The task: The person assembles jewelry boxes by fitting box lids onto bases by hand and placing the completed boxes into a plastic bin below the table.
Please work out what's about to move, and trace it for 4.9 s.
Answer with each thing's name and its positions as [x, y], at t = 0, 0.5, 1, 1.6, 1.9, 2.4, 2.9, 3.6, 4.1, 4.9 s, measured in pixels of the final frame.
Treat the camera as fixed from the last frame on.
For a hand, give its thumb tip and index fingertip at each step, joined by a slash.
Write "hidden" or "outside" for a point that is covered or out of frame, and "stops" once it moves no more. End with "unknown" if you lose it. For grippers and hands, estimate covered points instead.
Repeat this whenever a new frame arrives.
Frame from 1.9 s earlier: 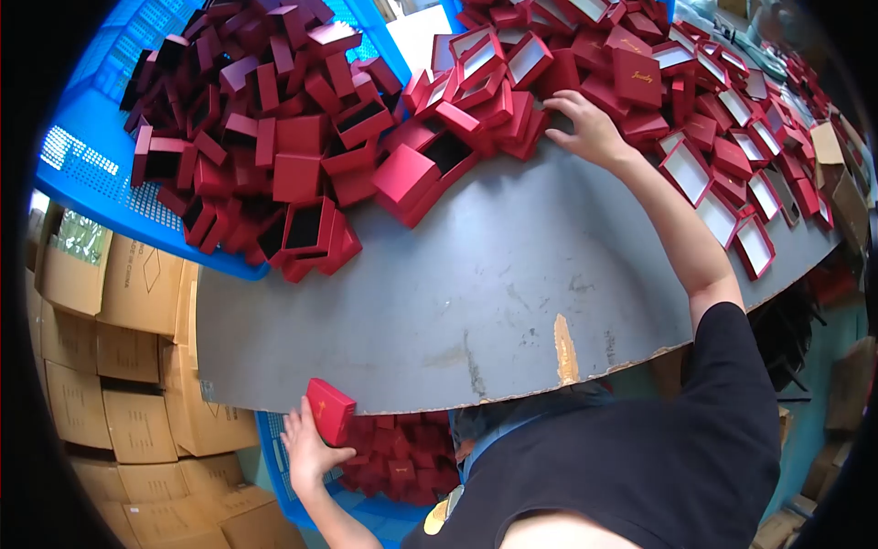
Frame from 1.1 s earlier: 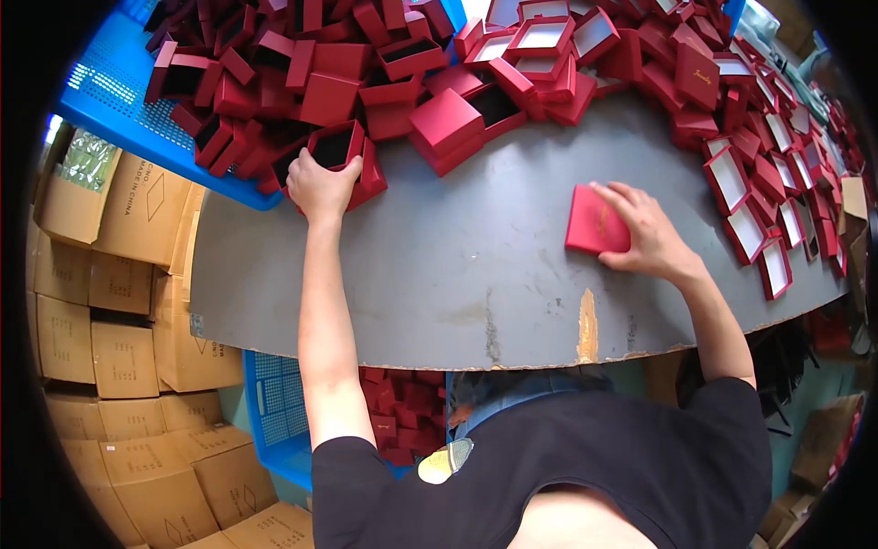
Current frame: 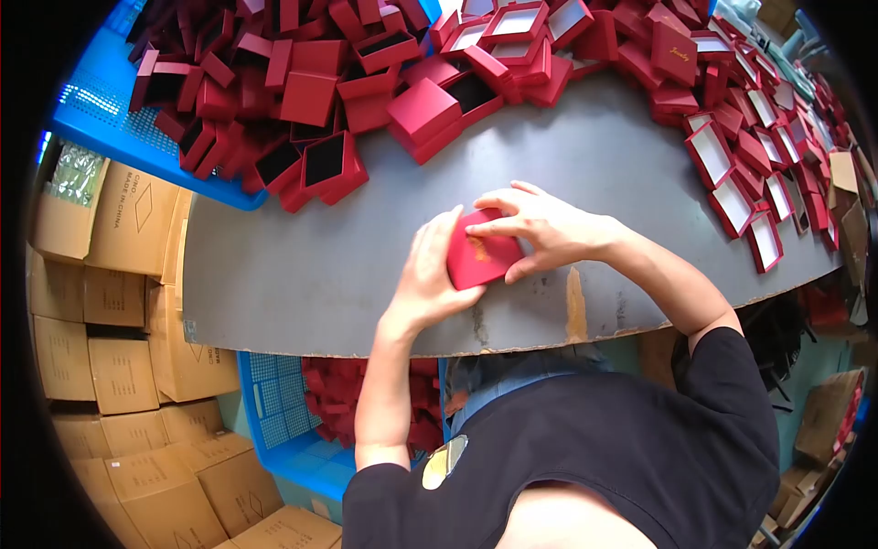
red box lid with gold lettering: hidden [544, 83] [586, 161] [637, 202] [636, 206] [624, 198] [622, 203] [647, 214] stops
red box lid with gold lettering: hidden [534, 65] [572, 137] [592, 201] [591, 216] [581, 200] [565, 192] stops
red box lid with gold lettering: [490, 70] [490, 70] [515, 122] [493, 160] stops
left hand: [476, 288]/[456, 208] [348, 384]/[305, 328] [513, 219]/[530, 182] [586, 231]/[591, 216] [580, 233]/[581, 227] [574, 213]/[578, 207] [566, 216]/[569, 209] [555, 244]/[554, 237] [602, 234]/[599, 230] [607, 221]/[615, 212]
right hand: [511, 269]/[473, 230] [537, 104]/[557, 44] [592, 167]/[591, 115] [607, 218]/[606, 176] [602, 221]/[611, 176] [590, 204]/[608, 177] [581, 213]/[611, 179] [651, 255]/[649, 202] [644, 249]/[641, 208] [631, 242]/[647, 210]

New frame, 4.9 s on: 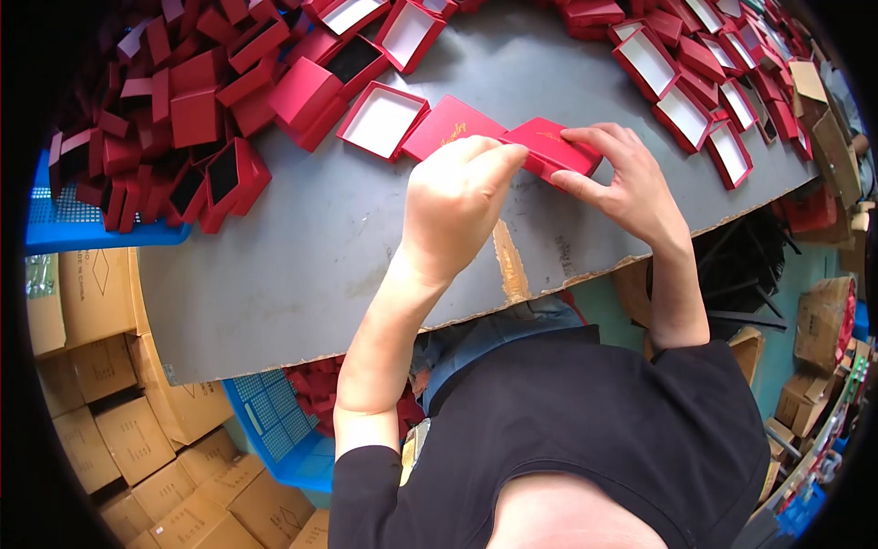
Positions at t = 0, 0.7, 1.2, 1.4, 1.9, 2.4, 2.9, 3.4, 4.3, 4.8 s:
red box lid with gold lettering: [551, 150] [548, 149] [550, 149] [548, 148] [544, 141] [569, 115] [577, 120] stops
red box lid with gold lettering: [453, 132] [453, 132] [453, 132] [453, 132] [453, 132] [453, 132] [453, 132] [494, 161] [509, 168] [501, 171]
left hand: [513, 161]/[518, 148] [503, 176]/[516, 161] [504, 177]/[520, 160] [511, 179]/[516, 174] [493, 152]/[497, 142] [540, 213]/[541, 208] [679, 333]/[677, 331] [456, 194]/[455, 187] [480, 201]/[488, 193] [451, 174]/[453, 174]
right hand: [555, 178]/[571, 136] [538, 183]/[562, 133] [537, 181]/[563, 136] [540, 178]/[566, 140] [535, 165]/[567, 128] [570, 151]/[591, 102] [522, 146]/[453, 108] [530, 181]/[488, 121] [541, 191]/[512, 142] [530, 189]/[519, 146]

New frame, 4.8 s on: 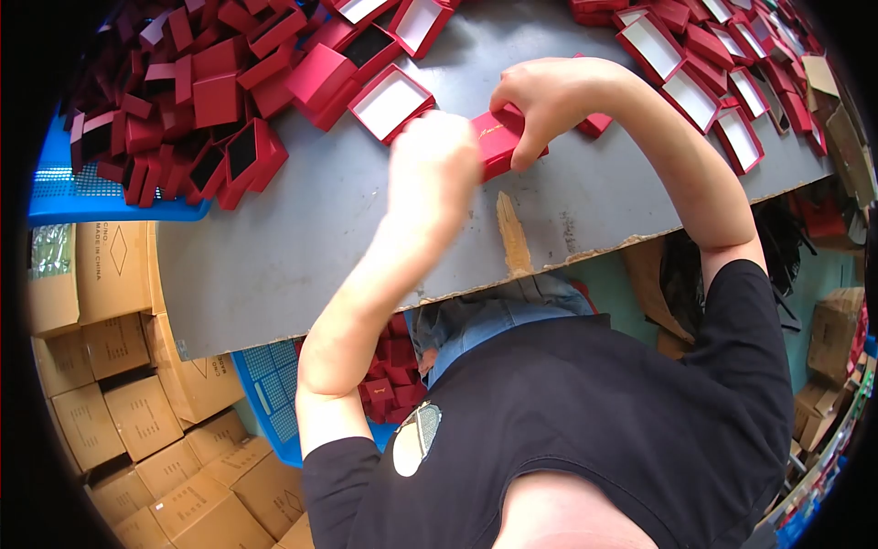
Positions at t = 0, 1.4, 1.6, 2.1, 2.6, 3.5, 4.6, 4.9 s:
red box lid with gold lettering: [499, 141] [410, 152] [341, 169] [431, 67] [408, 110] [408, 110] [444, 205] [441, 211]
red box base with black insert: hidden hidden hidden hidden hidden [169, 204] [239, 292] [253, 299]
red box base with black insert: hidden [210, 170] [210, 170] [210, 170] [210, 170] [230, 173] [275, 228] [275, 228]
left hand: [452, 146]/[454, 146] [606, 315]/[616, 302] [538, 323]/[568, 318] [215, 256]/[203, 233] [133, 153]/[124, 164] [224, 175]/[202, 161] [252, 314]/[235, 294] [265, 326]/[246, 311]
right hand: [530, 160]/[521, 122] [449, 188]/[400, 119] [371, 193]/[329, 151] [469, 102]/[430, 42] [338, 77]/[311, 62] [284, 82]/[281, 65] [478, 225]/[451, 177] [468, 241]/[434, 195]

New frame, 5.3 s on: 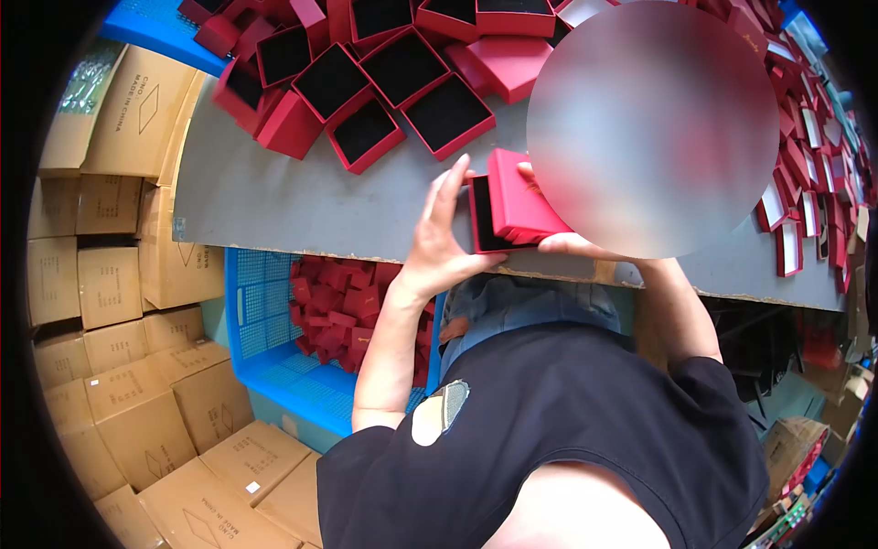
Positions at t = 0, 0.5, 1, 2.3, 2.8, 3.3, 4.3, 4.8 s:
red box lid with gold lettering: [528, 196] [522, 193] [607, 162] [606, 165] [606, 165] [606, 165] [521, 196] [519, 208]
red box base with black insert: [494, 215] [512, 214] [518, 201] [510, 201] [516, 201] [500, 204] [508, 207] [512, 214]
left hand: [504, 253]/[468, 156] [514, 244]/[477, 143] [512, 245]/[478, 144] [512, 244]/[489, 153] [510, 247]/[491, 154] [510, 247]/[488, 156] [517, 243]/[474, 147] [521, 256]/[512, 153]
right hand: [541, 250]/[526, 166] [541, 242]/[517, 170] [601, 189]/[596, 143] [626, 160]/[628, 160] [730, 367]/[735, 365] [788, 305]/[779, 292] [529, 248]/[506, 160] [524, 255]/[506, 169]

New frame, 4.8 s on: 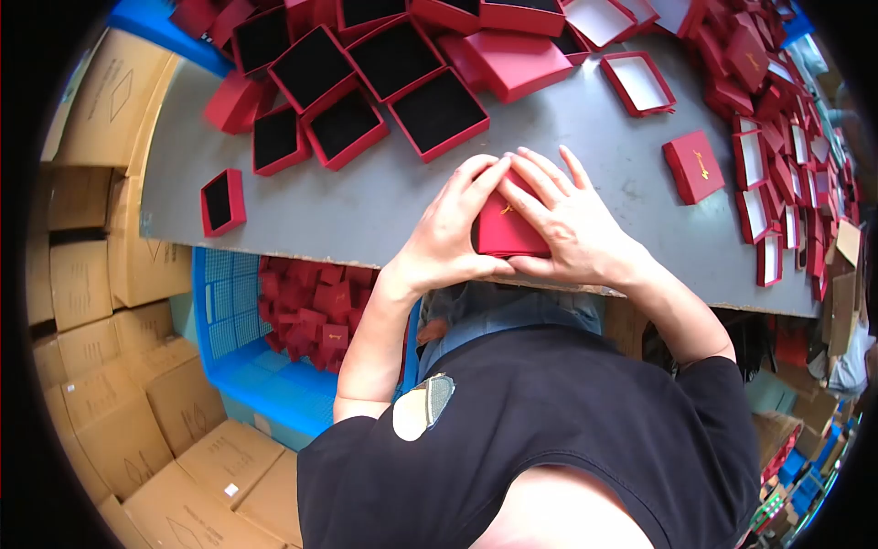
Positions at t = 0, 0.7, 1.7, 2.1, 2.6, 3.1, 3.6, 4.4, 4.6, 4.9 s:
red box lid with gold lettering: [638, 82] [594, 133] [530, 206] [527, 211] [523, 209] [626, 207] [647, 204] [601, 197] [607, 204] [646, 227]
red box base with black insert: [222, 202] [222, 202] [512, 219] [522, 223] [516, 217] [609, 209] [630, 206] [589, 201] [594, 207] [627, 229]
left hand: [511, 266]/[509, 157] [247, 208]/[195, 218] [514, 252]/[476, 142] [509, 263]/[501, 155] [517, 214]/[492, 176] [624, 230]/[596, 184] [640, 226]/[612, 178] [587, 210]/[564, 172] [594, 222]/[570, 180] [617, 245]/[591, 195]
right hand: [514, 264]/[500, 174] [625, 148]/[621, 133] [538, 253]/[520, 156] [539, 254]/[520, 174] [558, 255]/[562, 152] [650, 193]/[626, 168] [678, 239]/[664, 245] [691, 314]/[682, 317] [684, 354]/[683, 337] [660, 257]/[699, 210]

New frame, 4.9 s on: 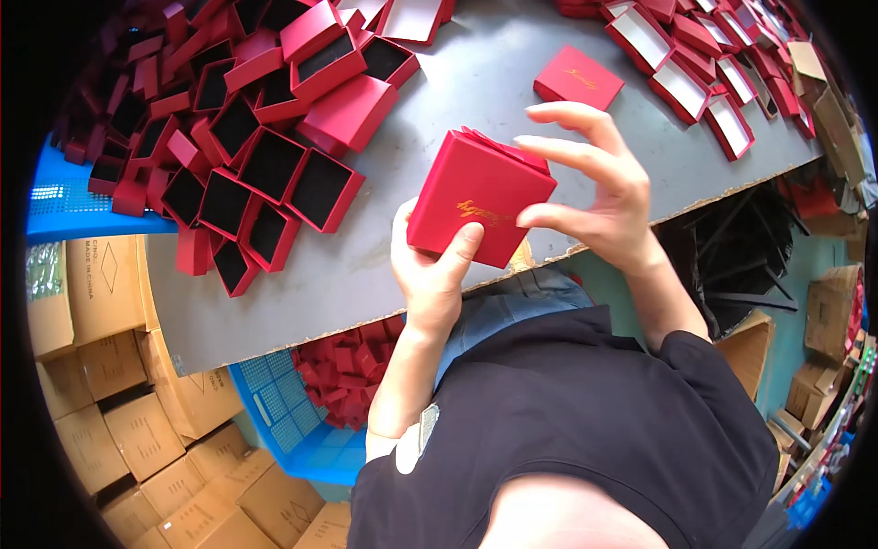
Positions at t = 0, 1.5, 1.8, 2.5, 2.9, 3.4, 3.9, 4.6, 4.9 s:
red box lid with gold lettering: [578, 81] [578, 81] [578, 81] [523, 123] [397, 217] [388, 244] hidden hidden hidden
red box lid with gold lettering: [481, 196] [365, 301] [328, 405] hidden hidden hidden hidden hidden hidden
red box base with black insert: [476, 206] [365, 307] [330, 409] hidden hidden hidden hidden hidden hidden
red box base with black insert: [325, 191] [325, 191] [325, 191] [349, 204] [396, 235] [395, 255] hidden hidden hidden
red box base with black insert: hidden hidden hidden hidden hidden hidden hidden [369, 245] [407, 241]
red box lid with gold lettering: hidden hidden [389, 24] [389, 24] [389, 24] [389, 24] [413, 46] [495, 148] [392, 220]
left hand: [476, 226]/[439, 193] [358, 320]/[325, 275] [324, 407]/[303, 378] [359, 250]/[348, 243] [422, 264]/[344, 197] [403, 287]/[343, 218] [285, 282]/[259, 262] [377, 288]/[326, 234] [428, 272]/[353, 202]
right hand: [521, 213]/[523, 143] [636, 323]/[616, 280] [608, 135]/[575, 119] [526, 160]/[513, 98] [419, 260]/[370, 208] [413, 234]/[377, 187] [456, 54]/[447, 48] [525, 179]/[505, 103] [442, 254]/[386, 190]

